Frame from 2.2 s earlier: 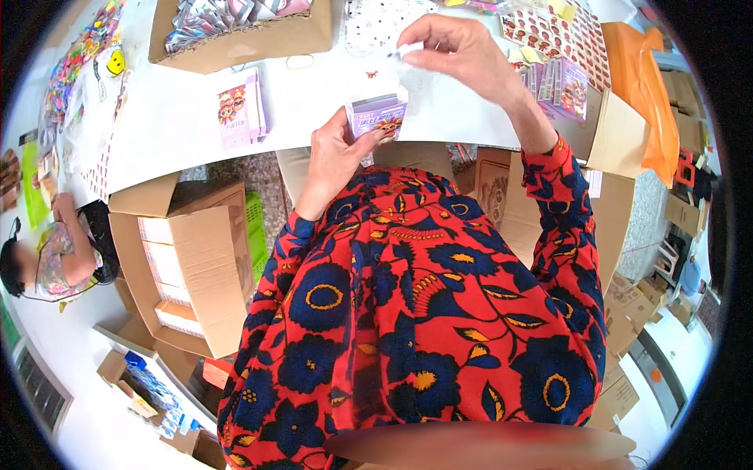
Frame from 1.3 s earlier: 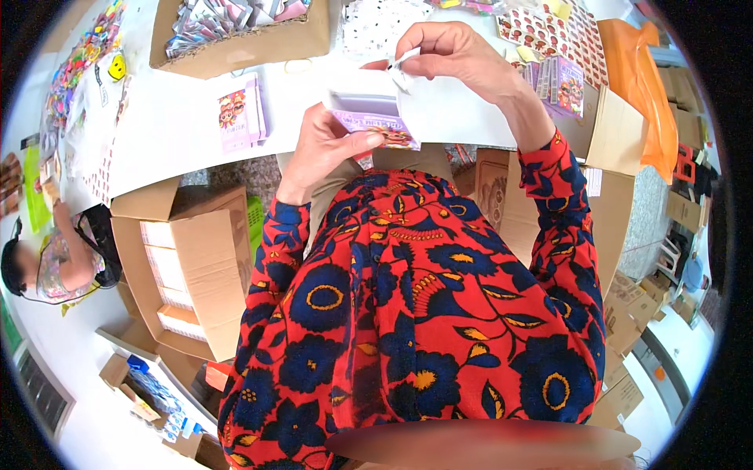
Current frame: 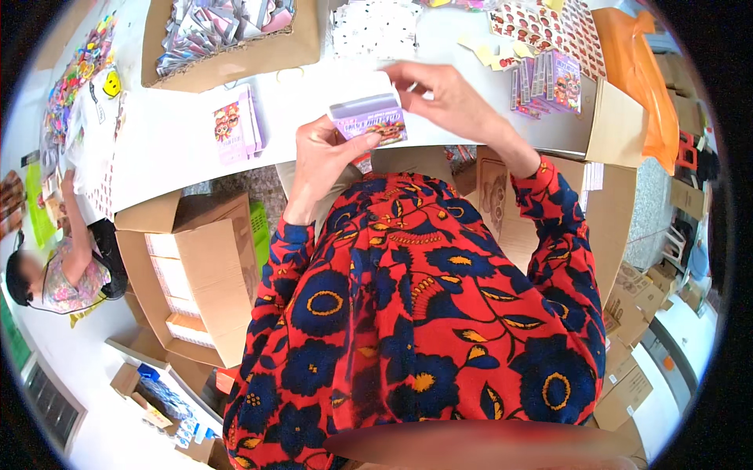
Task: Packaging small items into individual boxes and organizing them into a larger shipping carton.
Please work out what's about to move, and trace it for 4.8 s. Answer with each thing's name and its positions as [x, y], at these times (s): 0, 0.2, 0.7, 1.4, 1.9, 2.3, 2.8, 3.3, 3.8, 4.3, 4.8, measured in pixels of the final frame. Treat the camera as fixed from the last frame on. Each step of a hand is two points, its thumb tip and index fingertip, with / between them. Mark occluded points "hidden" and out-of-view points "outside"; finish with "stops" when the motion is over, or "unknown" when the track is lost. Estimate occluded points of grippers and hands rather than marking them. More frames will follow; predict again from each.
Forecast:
purple cartoon-printed box: [369, 120] [371, 120] [354, 113] [393, 125] [364, 141] [346, 119] [349, 116] [352, 120] [358, 115] [369, 100] [383, 101]
pale green keychain: hidden hidden hidden hidden hidden hidden hidden hidden outside outside [380, 79]
left hand: [373, 138]/[369, 116] [376, 142]/[371, 121] [357, 127]/[351, 116] [385, 143]/[381, 125] [367, 159]/[357, 133] [353, 140]/[341, 116] [356, 137]/[346, 114] [359, 140]/[350, 114] [365, 136]/[356, 112] [373, 119]/[364, 97] [386, 118]/[374, 102]
right hand: [396, 95]/[376, 79] [392, 104]/[377, 98] [389, 40]/[378, 33] [415, 130]/[395, 94] [399, 113]/[378, 82] outside outside outside outside outside [404, 79]/[398, 72]

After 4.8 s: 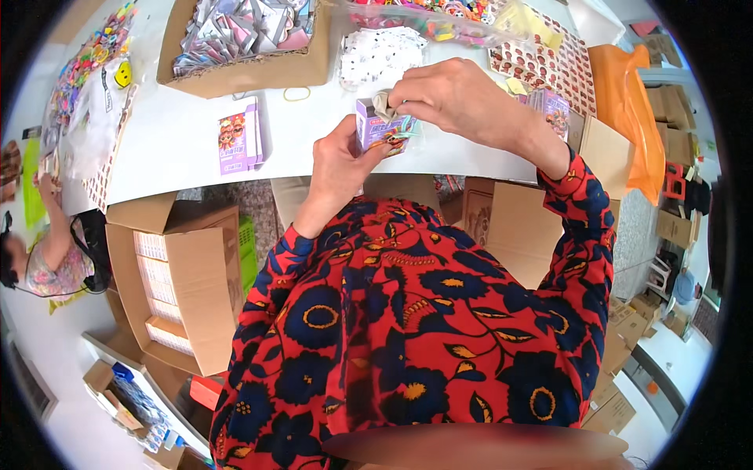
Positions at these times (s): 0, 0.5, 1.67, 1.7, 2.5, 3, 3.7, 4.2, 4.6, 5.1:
purple cartoon-printed box: [382, 128] [381, 133] [374, 134] [374, 135] [361, 144] [400, 143] [406, 157] [410, 184] [402, 163] [394, 179]
pale green keychain: [384, 107] [383, 119] [366, 115] [365, 114] [391, 129] [403, 137] [404, 159] [405, 182] [390, 163] hidden
left hand: [384, 144]/[374, 128] [382, 149]/[370, 126] [380, 150]/[368, 132] [378, 149]/[366, 131] [367, 154]/[357, 141] [395, 159]/[390, 142] [396, 170]/[394, 149] [401, 187]/[403, 159] [401, 187]/[394, 156] [388, 188]/[360, 137]
right hand: [405, 109]/[400, 102] [417, 138]/[391, 132] [403, 126]/[384, 111] [402, 125]/[383, 109] [379, 159]/[365, 133] [550, 112]/[571, 92] [508, 133]/[518, 91] [436, 188]/[426, 149] [427, 179]/[431, 146] [417, 176]/[413, 149]

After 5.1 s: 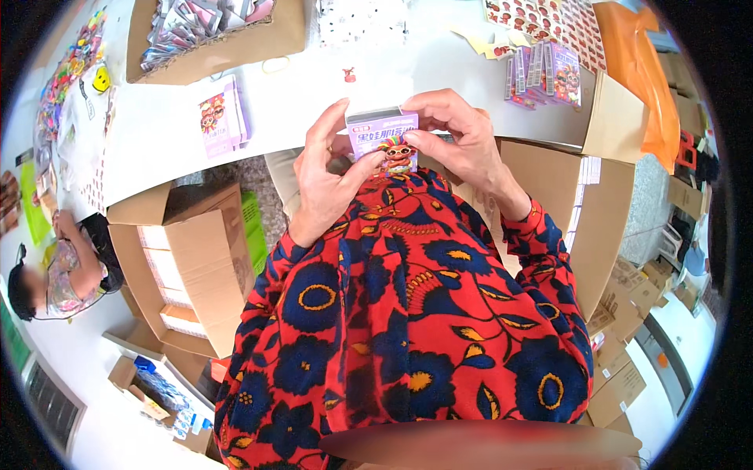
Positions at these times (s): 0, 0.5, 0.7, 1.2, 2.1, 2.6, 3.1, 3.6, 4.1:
purple cartoon-printed box: [384, 143] [379, 180] [378, 188] [378, 196] [379, 201] [380, 207] [379, 207] [383, 203] [386, 201]
left hand: [379, 154]/[341, 101] [365, 179]/[360, 155] [358, 187]/[357, 165] [360, 194]/[358, 168] [366, 176]/[365, 172] [362, 187]/[363, 180] [354, 189]/[365, 181] [366, 190]/[364, 173] [368, 189]/[364, 167]
right hand: [410, 138]/[403, 109] [399, 164]/[394, 125] [395, 179]/[377, 137] [393, 183]/[376, 169] [395, 176]/[385, 174] [404, 189]/[389, 179] [404, 189]/[387, 180] [393, 176]/[386, 170] [396, 170]/[393, 169]

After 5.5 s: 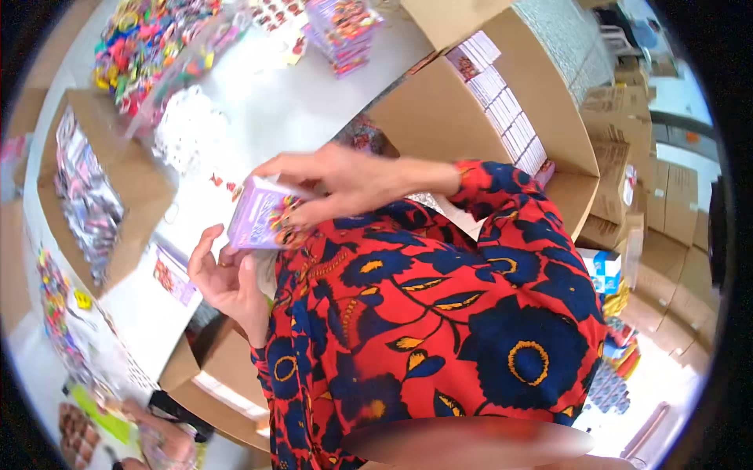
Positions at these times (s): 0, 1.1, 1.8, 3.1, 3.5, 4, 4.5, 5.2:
purple cartoon-printed box: [269, 215] [457, 66] [460, 59] hidden hidden hidden hidden hidden
tall stack of purple boxes: [342, 21] [342, 21] [342, 21] [331, 22] [320, 24] [328, 21] [371, 10] [470, 75]
left hand: [245, 252]/[207, 238] [276, 214]/[272, 204] [313, 191]/[310, 178] [315, 6]/[317, 23] [292, 13]/[306, 19] [300, 13]/[299, 12] [315, 33]/outside [374, 73]/[325, 19]
right hand: [303, 211]/[264, 165] [453, 64]/[460, 57] [454, 66]/[456, 50] outside/[333, 20] [338, 6]/[313, 19] [350, 6]/[332, 9] [348, 79]/outside [453, 90]/[467, 60]

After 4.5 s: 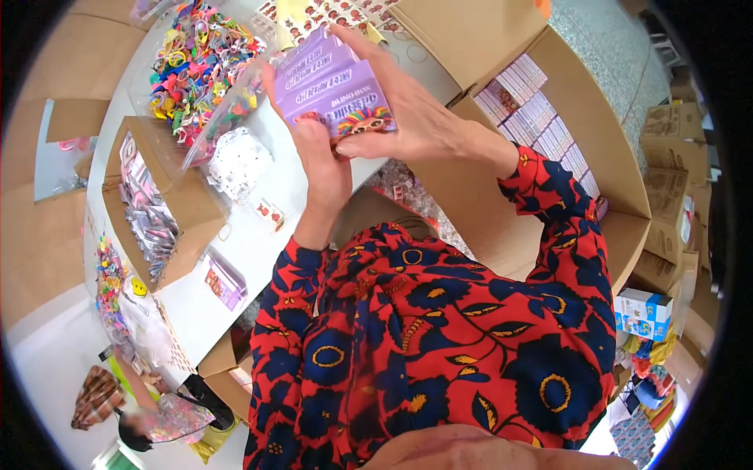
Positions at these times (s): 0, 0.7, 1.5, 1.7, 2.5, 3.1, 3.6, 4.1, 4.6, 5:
tall stack of purple boxes: [333, 94] [502, 109] [490, 97] [490, 93] [497, 94] stops
short stack of purple boxes: [377, 94] [377, 94] [377, 94] [377, 94] [377, 94] [377, 94] [368, 92] [352, 121] [485, 68] [480, 114]
left hand: [294, 120]/[275, 67] [375, 133]/[332, 78] [381, 155]/[371, 115] [376, 155]/[368, 119] [378, 157]/[374, 130] [354, 98]/[334, 99] [357, 91]/[349, 93] [353, 144]/[330, 108] [334, 159]/[311, 104] [299, 356]/[310, 346]
right hand: [346, 146]/[342, 30] [494, 123]/[507, 89] [479, 108]/[490, 77] [476, 107]/[488, 76] [491, 122]/[496, 115] [485, 87]/[483, 53] [372, 91]/[373, 70] [364, 134]/[343, 101] [488, 92]/[492, 46] [476, 128]/[482, 105]

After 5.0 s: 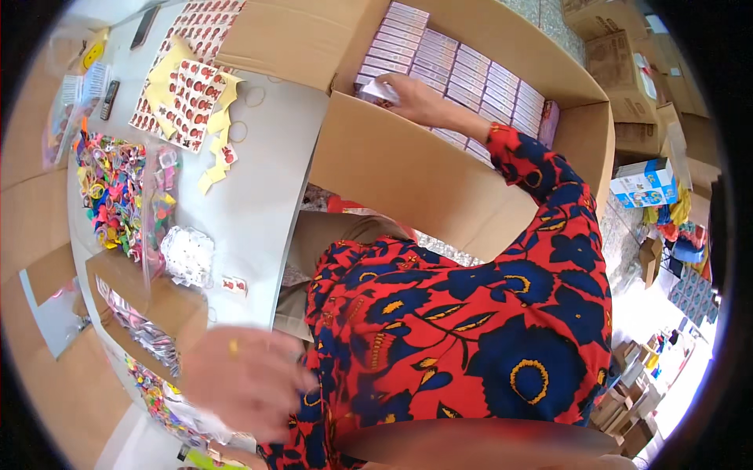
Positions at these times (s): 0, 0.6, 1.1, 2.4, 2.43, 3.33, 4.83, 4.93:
short stack of purple boxes: [379, 90] [373, 84] [384, 73] hidden hidden hidden hidden hidden
purple cartoon-printed box blank: [228, 354] [228, 354] [228, 354] [228, 340] [228, 341] [227, 309] [233, 313] [232, 314]
left hand: [270, 414]/[275, 403] outside outside [235, 324]/[218, 347] [235, 324]/[218, 347] [245, 306]/[204, 324] [232, 321]/[202, 321] [234, 323]/[203, 327]
right hand: [382, 106]/[379, 78] [369, 103]/[365, 74] [380, 98]/[369, 75] [242, 293]/[235, 302] [242, 292]/[236, 301] [214, 293]/[204, 284] [223, 301]/[207, 299] [221, 300]/[206, 298]

